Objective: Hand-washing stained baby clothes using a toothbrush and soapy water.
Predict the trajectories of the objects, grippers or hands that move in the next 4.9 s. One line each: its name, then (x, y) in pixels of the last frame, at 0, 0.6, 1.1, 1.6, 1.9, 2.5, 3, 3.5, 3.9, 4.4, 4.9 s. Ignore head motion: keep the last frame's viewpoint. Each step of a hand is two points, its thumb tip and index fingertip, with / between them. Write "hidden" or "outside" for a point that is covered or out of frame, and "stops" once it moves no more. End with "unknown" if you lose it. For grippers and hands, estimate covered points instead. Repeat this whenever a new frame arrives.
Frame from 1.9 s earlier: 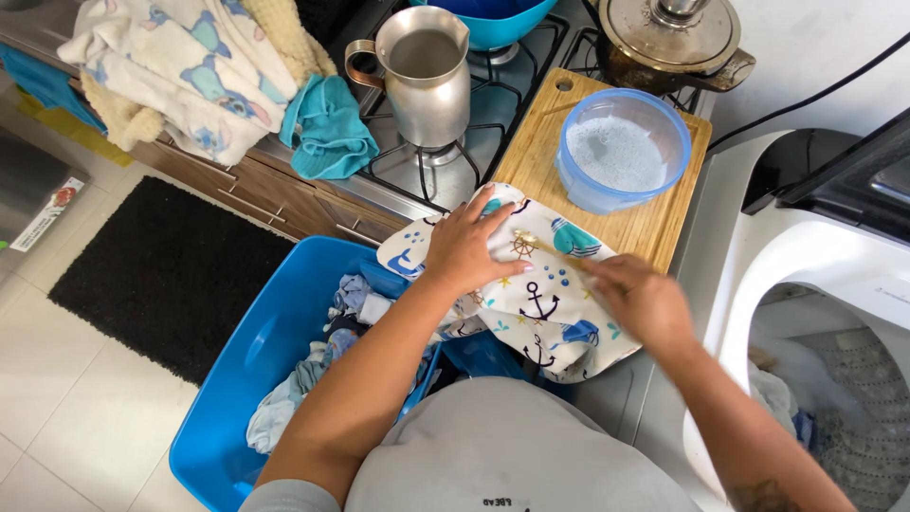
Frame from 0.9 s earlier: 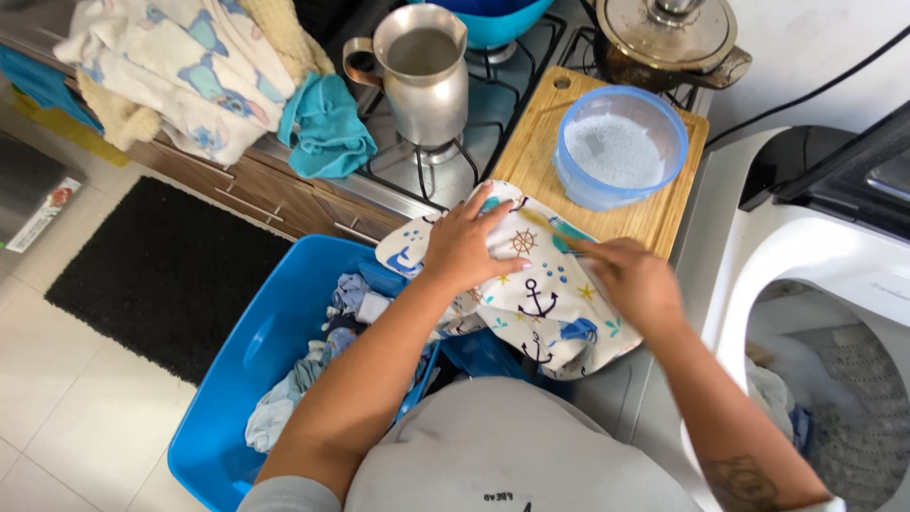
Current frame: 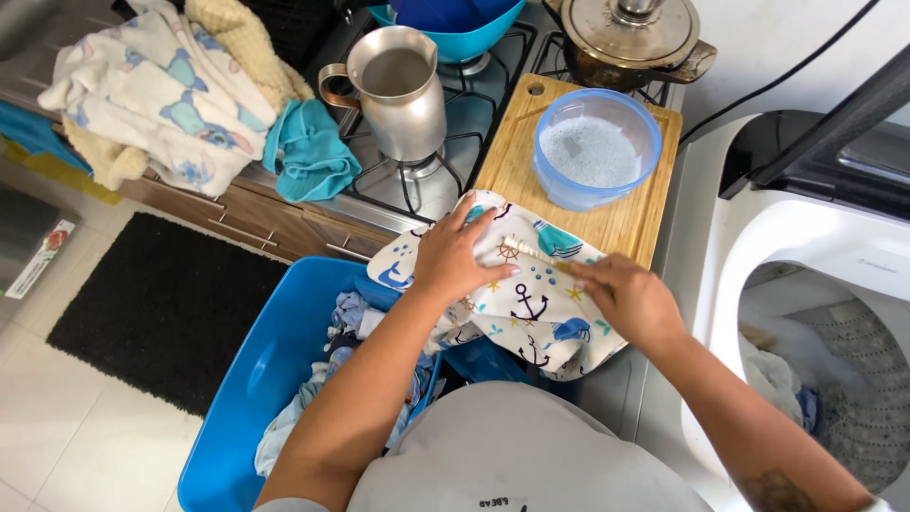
white nautical-print baby garment: (515, 292) (518, 290) (518, 290) (517, 291) (516, 291) (521, 294) (520, 301) (505, 319) (431, 326) (309, 338) (340, 325)
wooden toothbrush: (555, 262) (616, 275) (632, 288) (622, 295) (677, 182) (625, 161) stops
left hand: (516, 276)/(493, 210) (517, 278)/(494, 214) (514, 277)/(493, 213) (514, 277)/(493, 213) (515, 277)/(491, 213) (467, 238)/(454, 220) (446, 234)/(449, 250) (421, 273)/(404, 292) (355, 304)/(348, 305) (256, 270)/(261, 264) (199, 307)/(220, 278)
right hand: (581, 288)/(572, 267) (633, 291)/(619, 271) (649, 307)/(636, 290) (650, 317)/(639, 298) (711, 216)/(706, 188) (648, 173)/(647, 170) (607, 246)/(589, 256) (600, 266)/(575, 283) (518, 216)/(501, 238) (398, 348)/(398, 316) (395, 266)/(380, 274)

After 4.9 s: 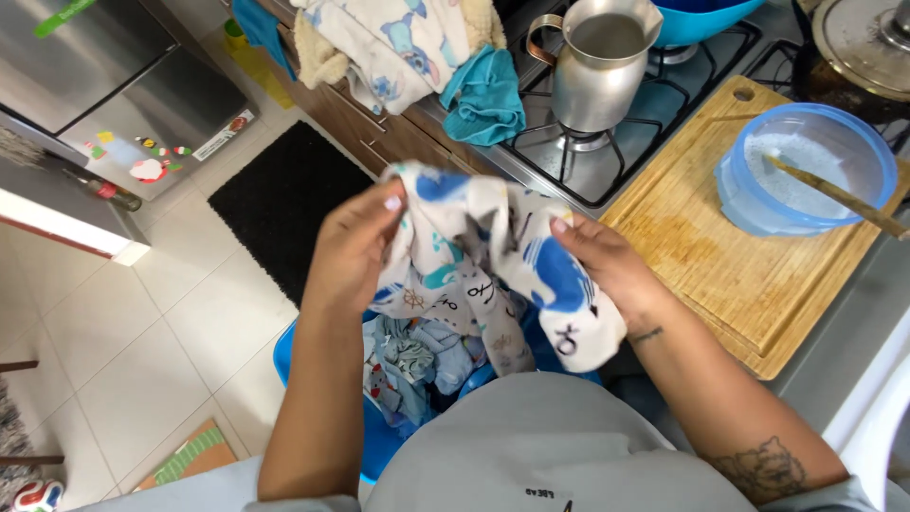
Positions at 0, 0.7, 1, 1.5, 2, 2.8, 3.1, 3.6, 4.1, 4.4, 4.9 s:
white nautical-print baby garment: (486, 263) (536, 292) (541, 298) (578, 312) (606, 310) (581, 320) (583, 309) (668, 271) stops
wooden toothbrush: (836, 193) (836, 193) (836, 193) (836, 193) (836, 193) (836, 193) (836, 193) (836, 193) (845, 183) (837, 197) (854, 188)
left hand: (388, 202)/(407, 184) (536, 300)/(542, 267) (549, 266)/(552, 260) (601, 282)/(600, 264) (639, 312)/(649, 278) (627, 313)/(629, 279) (654, 255)/(656, 235) (672, 330)/(679, 279) (664, 329)/(693, 284) (664, 328)/(681, 282) (657, 327)/(681, 279)
right hand: (552, 227)/(531, 231) (553, 248)/(530, 238) (597, 285)/(585, 262) (638, 298)/(652, 290) (645, 306)/(669, 302) (651, 315)/(671, 297) (673, 273)/(692, 268) (756, 250)/(764, 251) (868, 194)/(859, 186) (862, 208)/(852, 203) (898, 208)/(892, 198)

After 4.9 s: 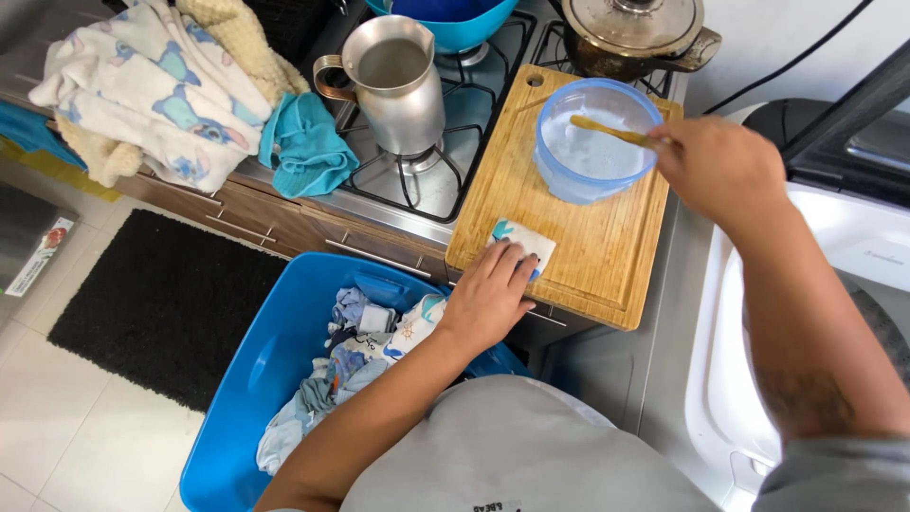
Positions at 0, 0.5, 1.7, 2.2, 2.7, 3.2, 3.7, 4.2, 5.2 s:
wooden toothbrush: (628, 137) (572, 262) (551, 241) (587, 260) (607, 257) (569, 264) (606, 258) (645, 140) (629, 142)
left hand: (531, 305)/(533, 256) (521, 282)/(531, 258) (521, 274)/(531, 255) (519, 277)/(529, 255) (520, 278)/(533, 255) (518, 279)/(532, 255) stops
right hand: (662, 144)/(658, 136) (616, 294)/(601, 267) (587, 267)/(575, 248) (624, 284)/(612, 264) (633, 285)/(624, 269) (619, 288)/(604, 264) (636, 297)/(616, 264) (664, 142)/(663, 141) (662, 156)/(659, 148)

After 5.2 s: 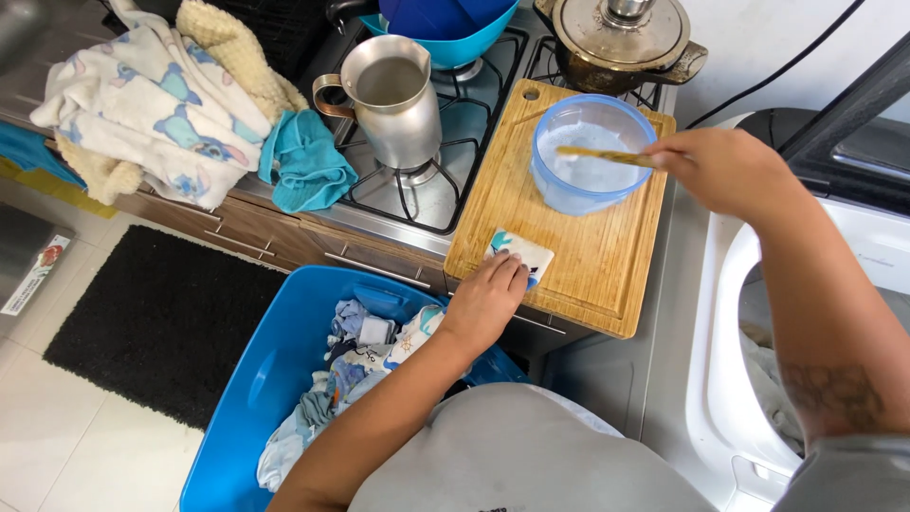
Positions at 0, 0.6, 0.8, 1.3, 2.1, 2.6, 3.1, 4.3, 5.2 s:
wooden toothbrush: (620, 156) (560, 255) (558, 238) (561, 261) (568, 251) (555, 260) (567, 268) (580, 259) (603, 263)
right hand: (652, 169)/(649, 161) (588, 267)/(574, 246) (589, 267)/(574, 246) (596, 272)/(584, 254) (598, 276)/(586, 256) (593, 287)/(578, 264) (599, 287)/(586, 268) (611, 280)/(604, 260) (630, 286)/(619, 263)

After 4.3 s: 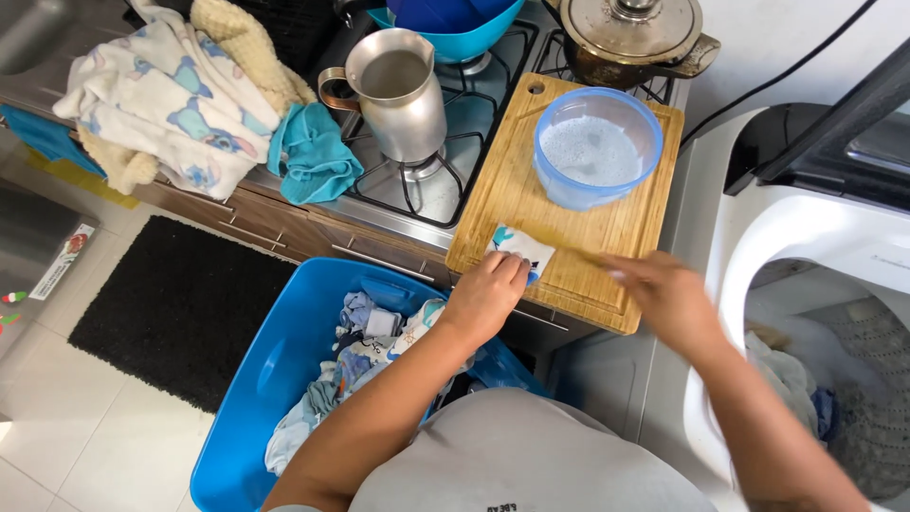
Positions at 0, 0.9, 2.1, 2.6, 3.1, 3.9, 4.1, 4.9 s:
wooden toothbrush: (586, 256) (609, 260) (587, 283) (584, 284) (591, 276) (570, 274) (578, 273) (558, 259)
right hand: (617, 278)/(610, 258) (637, 284)/(626, 261) (617, 310)/(607, 287) (625, 309)/(611, 287) (628, 299)/(614, 280) (601, 295)/(589, 273) (610, 298)/(596, 278) (590, 278)/(576, 259)

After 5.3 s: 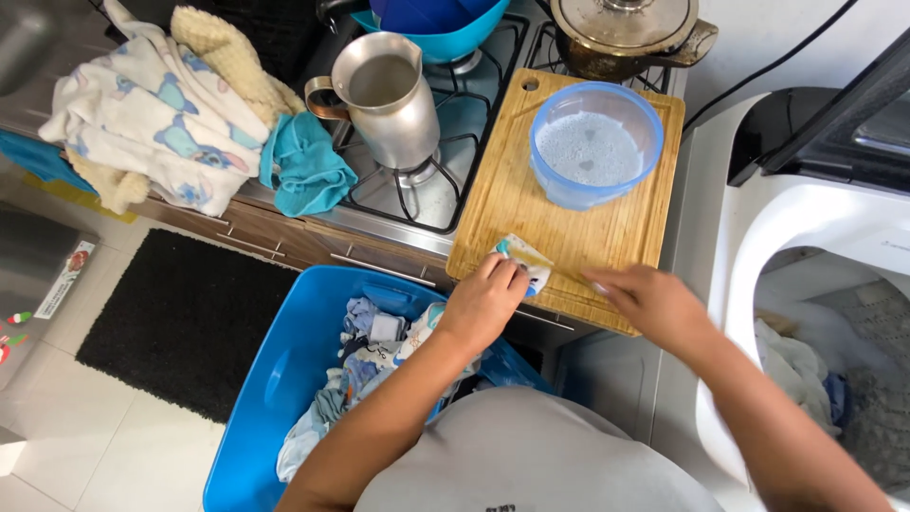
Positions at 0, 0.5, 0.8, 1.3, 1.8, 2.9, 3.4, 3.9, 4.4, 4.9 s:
white nautical-print baby garment: (523, 262) (522, 262) (520, 264) (522, 262) (523, 262) (523, 264) (522, 264) (524, 262) (525, 258) (487, 266)
wooden toothbrush: (566, 272) (652, 156) (626, 152) (571, 270) (592, 275) (596, 277) (607, 287) (567, 283) (567, 259) (564, 276)
left hand: (513, 292)/(520, 276) (512, 295)/(525, 273) (512, 298)/(524, 277) (513, 295)/(525, 274) (513, 295)/(525, 274) (513, 295)/(525, 274) (510, 292)/(520, 275) (517, 308)/(523, 278) (520, 291)/(519, 280) (483, 248)/(472, 247)
right hand: (596, 284)/(582, 262) (685, 178)/(683, 165) (635, 152)/(632, 156) (604, 302)/(588, 278) (607, 308)/(594, 286) (619, 305)/(602, 286) (636, 307)/(627, 280) (628, 305)/(608, 282) (603, 290)/(586, 267) (599, 300)/(586, 279)

